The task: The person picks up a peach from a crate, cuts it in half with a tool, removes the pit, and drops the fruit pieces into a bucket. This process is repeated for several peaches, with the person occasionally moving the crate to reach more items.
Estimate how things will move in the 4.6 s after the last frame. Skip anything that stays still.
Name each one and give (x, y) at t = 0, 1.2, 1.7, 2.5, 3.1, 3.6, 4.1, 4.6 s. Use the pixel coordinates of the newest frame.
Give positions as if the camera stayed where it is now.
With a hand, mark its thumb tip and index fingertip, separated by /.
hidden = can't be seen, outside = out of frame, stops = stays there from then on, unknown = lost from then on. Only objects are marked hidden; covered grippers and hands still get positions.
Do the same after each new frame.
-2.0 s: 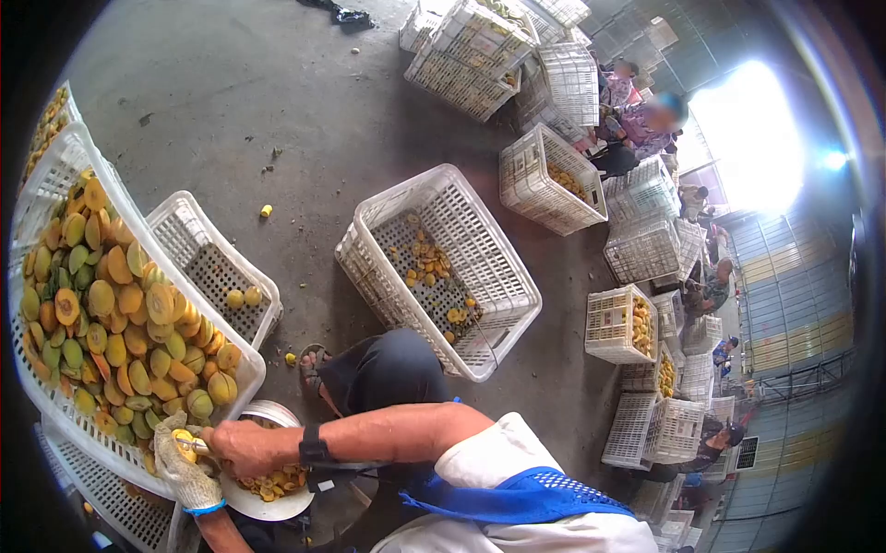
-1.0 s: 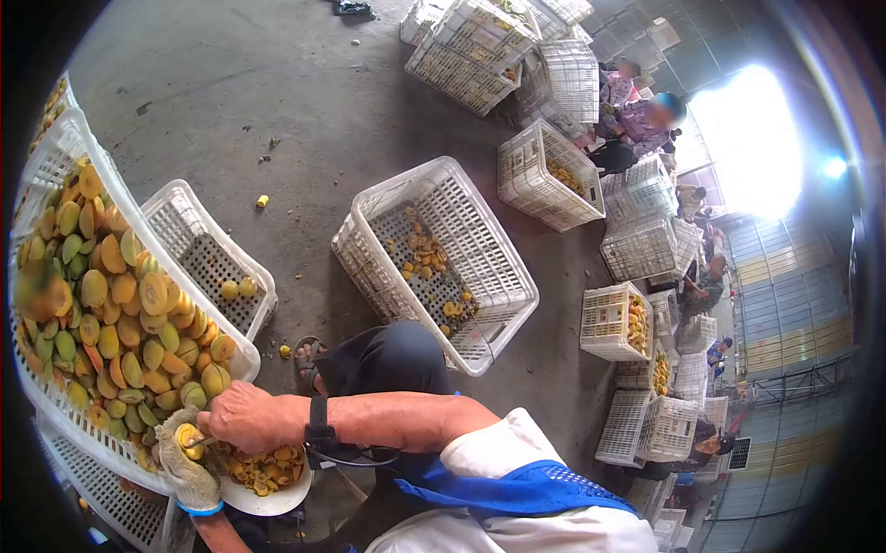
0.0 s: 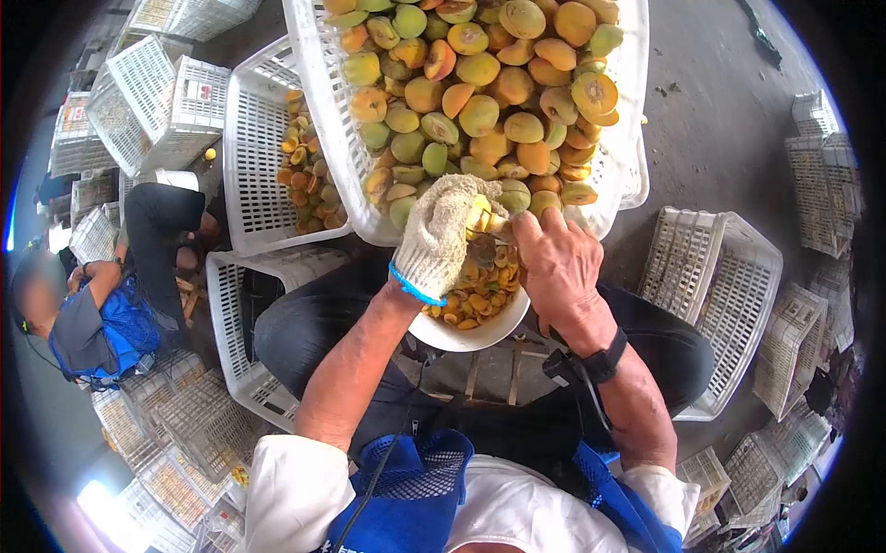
wooden-handled pitting tool: (498, 227) (496, 218) (489, 232) (489, 257) (487, 302) (471, 340) (485, 304) (480, 300)
peach half: (478, 214) (464, 201) (468, 209) (474, 224) (351, 227) (293, 256) hidden hidden
left hand: (467, 201)/(486, 194) (448, 183)/(468, 170) (476, 203)/(475, 180) (466, 202)/(485, 198) (316, 196)/(358, 185) (271, 235)/(288, 212) (378, 232)/(364, 202) (458, 295)/(458, 278)
right hand: (528, 245)/(528, 228) (506, 266)/(516, 252) (489, 266)/(495, 258) (491, 310)/(482, 295) (474, 340)/(477, 318) (460, 365)/(456, 339) (487, 334)/(498, 321) (484, 329)/(498, 317)

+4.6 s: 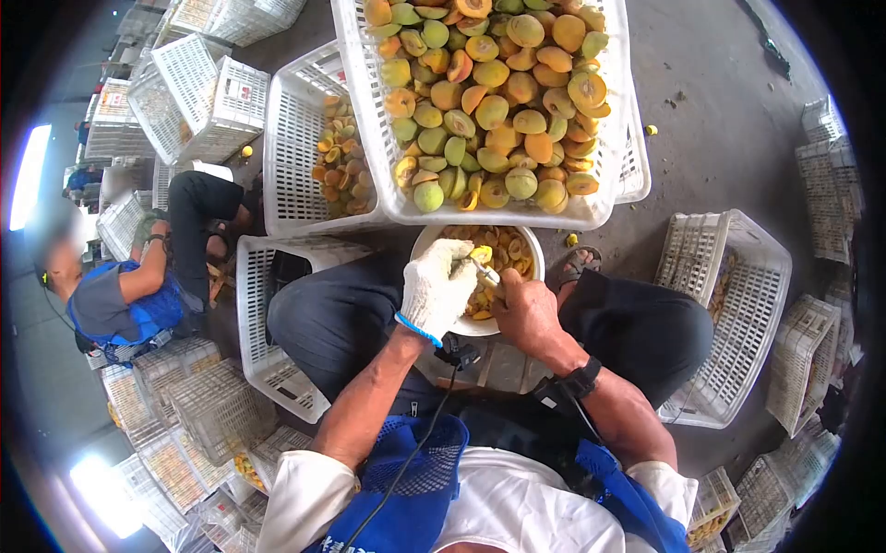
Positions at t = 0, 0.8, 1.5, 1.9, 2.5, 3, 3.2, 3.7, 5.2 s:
wooden-handled pitting tool: (491, 276) (504, 267) (540, 254) (536, 243) (591, 120) (512, 112) (506, 113) (494, 133) (507, 147)
peach half: hidden hidden hidden hidden (540, 116) (475, 137) (463, 133) (417, 115) (459, 127)
left hand: (470, 264)/(471, 249) (474, 202)/(459, 200) (477, 112)/(477, 86) (465, 96)/(462, 63) (527, 121)/(522, 99) (455, 123)/(485, 126) (444, 121)/(473, 119) (376, 93)/(435, 83) (423, 95)/(466, 99)
right hand: (495, 304)/(508, 293) (507, 292)/(520, 281) (530, 272)/(539, 261) (531, 269)/(548, 253) (569, 140)/(564, 120) (473, 130)/(476, 120) (463, 133)/(467, 116) (481, 163)/(500, 145) (498, 176)/(518, 167)

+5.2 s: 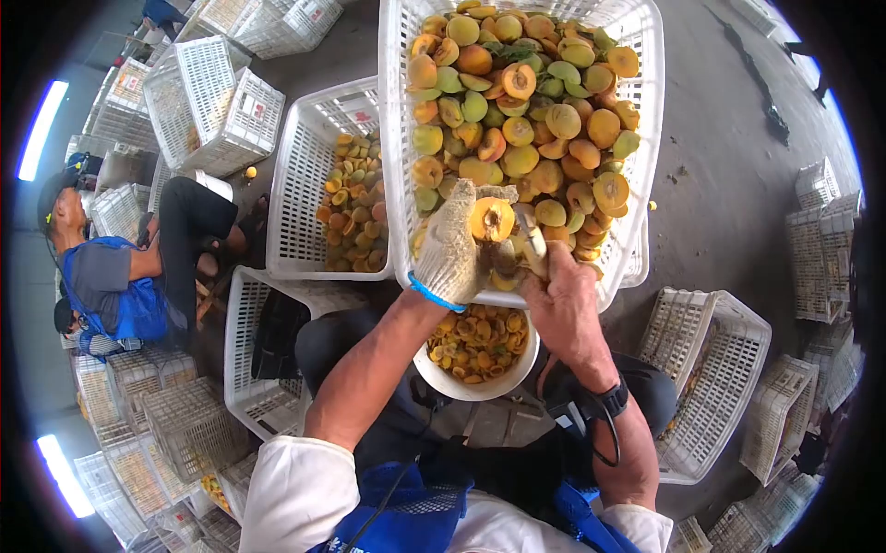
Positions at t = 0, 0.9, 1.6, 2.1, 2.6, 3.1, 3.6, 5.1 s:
wooden-handled pitting tool: (534, 247) (521, 267) (529, 283) (514, 302) (484, 367) (483, 379) (516, 359) (501, 285)
peach half: (491, 220) (503, 246) hidden hidden (475, 352) hidden hidden hidden
left hand: (463, 183)/(501, 190) (494, 222)/(505, 218) (507, 237)/(523, 242) (500, 269)/(514, 278) (471, 333)/(492, 331) (397, 275)/(386, 247) (531, 251)/(515, 203) (479, 291)/(489, 251)
right hand: (523, 275)/(542, 268) (526, 303)/(538, 288) (532, 308)/(541, 286) (509, 339)/(516, 317) (483, 405)/(492, 384) (498, 403)/(506, 391) (515, 384)/(530, 376) (474, 315)/(499, 268)

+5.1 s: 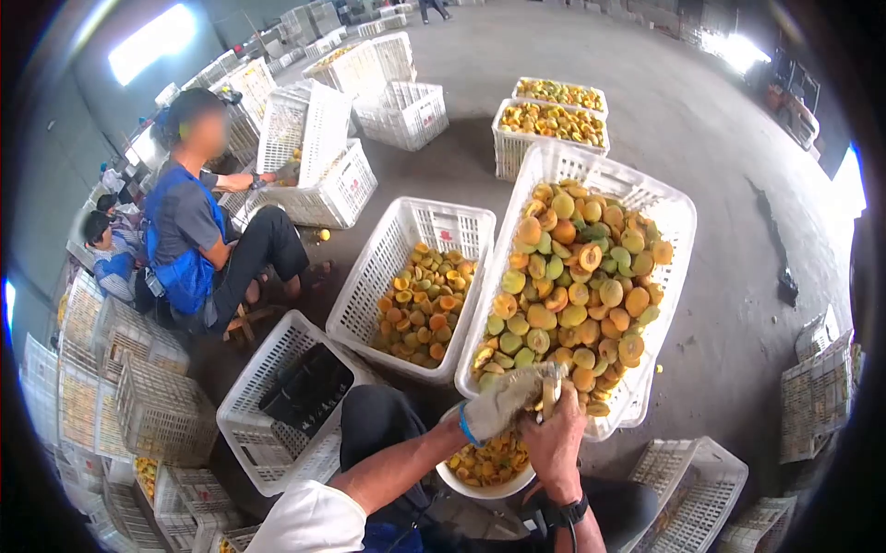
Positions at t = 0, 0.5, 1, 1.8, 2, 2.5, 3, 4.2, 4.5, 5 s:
wooden-handled pitting tool: (550, 393) (537, 399) (527, 402) (537, 421) (547, 432) (535, 424) (502, 465) (513, 454) (513, 460) (549, 453)
peach half: hidden (518, 377) (524, 389) (539, 396) (546, 410) (539, 399) hidden hidden hidden hidden
left hand: (534, 393)/(546, 369) (501, 342)/(530, 360) (516, 363)/(526, 365) (537, 389)/(548, 378) (542, 402)/(555, 399) (538, 413)/(541, 389) (479, 319)/(467, 294) (510, 447)/(506, 439) (521, 447)/(516, 438) (581, 366)/(599, 347)
right hand: (525, 410)/(552, 381) (531, 422)/(544, 410) (536, 427)/(540, 417) (539, 437)/(546, 426) (551, 451)/(556, 436) (523, 447)/(524, 444) (503, 478)/(514, 474) (505, 479)/(515, 475) (505, 480)/(515, 476) (536, 469)/(544, 469)

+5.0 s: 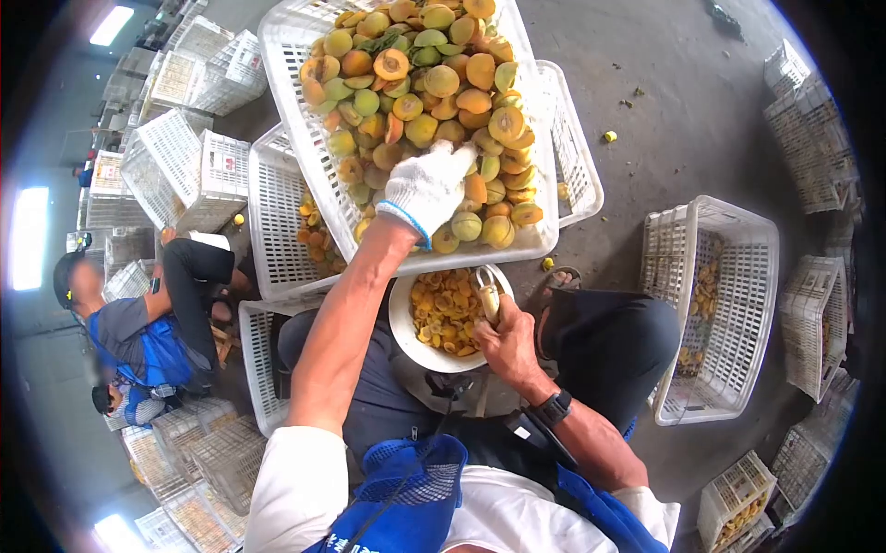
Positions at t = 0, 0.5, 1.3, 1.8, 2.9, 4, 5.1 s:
wooden-handled pitting tool: (489, 297) (500, 226) (446, 236) (426, 255) (438, 290) (477, 316) (433, 241)
peach half: hidden (447, 220) (394, 235) hidden (407, 261) hidden hidden
left hand: (459, 182)/(468, 148) (434, 230)/(433, 202) (370, 213)/(403, 208) (402, 228)/(403, 209) (389, 228)/(414, 236) (446, 198)/(443, 162) (387, 222)/(406, 206)
right hand: (481, 323)/(492, 318) (470, 244)/(475, 233) (452, 264)/(462, 252) (440, 282)/(445, 271) (447, 316)/(450, 294) (475, 343)/(475, 335) (431, 278)/(447, 264)

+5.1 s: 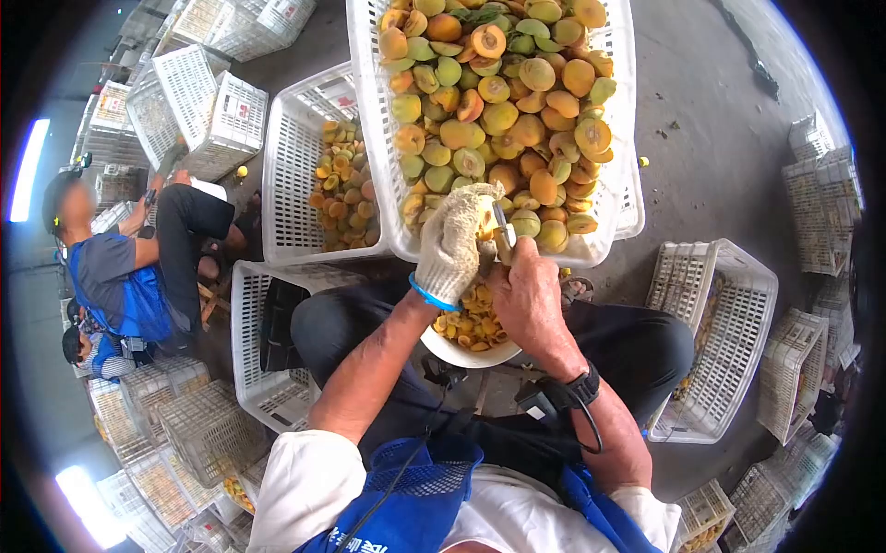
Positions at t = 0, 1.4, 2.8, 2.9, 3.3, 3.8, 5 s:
wooden-handled pitting tool: (504, 235) (515, 275) (511, 277) (512, 283) (500, 283) (489, 336) (519, 303)
peach half: (487, 221) (500, 247) (498, 252) (497, 260) (492, 252) hidden hidden
left hand: (471, 206)/(486, 192) (503, 252)/(511, 223) (492, 252)/(508, 241) (491, 255)/(507, 245) (491, 255)/(499, 233) (392, 184)/(383, 161) (484, 263)/(478, 218)
right hand: (496, 273)/(515, 261) (514, 317)/(509, 317) (510, 303)/(520, 286) (507, 318)/(505, 297) (498, 309)/(509, 287) (498, 357)/(506, 338) (510, 325)/(523, 317)

